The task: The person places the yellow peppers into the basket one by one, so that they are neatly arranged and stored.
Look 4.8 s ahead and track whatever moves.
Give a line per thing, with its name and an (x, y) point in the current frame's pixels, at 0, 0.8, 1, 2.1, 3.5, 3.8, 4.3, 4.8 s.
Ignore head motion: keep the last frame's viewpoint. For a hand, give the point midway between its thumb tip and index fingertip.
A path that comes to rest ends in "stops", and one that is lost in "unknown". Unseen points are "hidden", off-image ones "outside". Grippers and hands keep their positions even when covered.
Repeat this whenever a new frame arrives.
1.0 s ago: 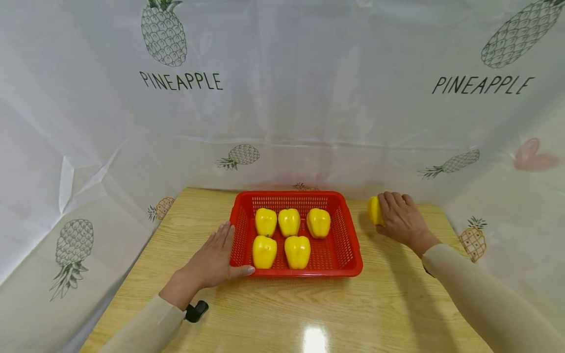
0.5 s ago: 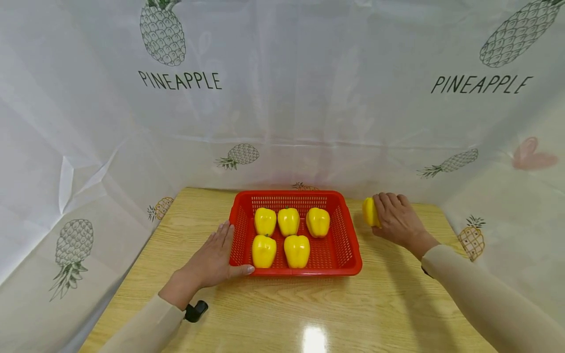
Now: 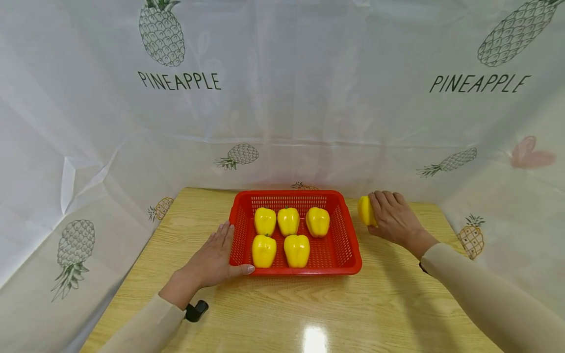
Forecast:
yellow bell pepper: (368, 210) (359, 204) (353, 204) (335, 221) (327, 237) (325, 243) (325, 248) (324, 249)
right hand: (375, 213) (365, 206) (360, 208) (339, 223) (329, 242) (327, 246) (326, 251) (325, 253)

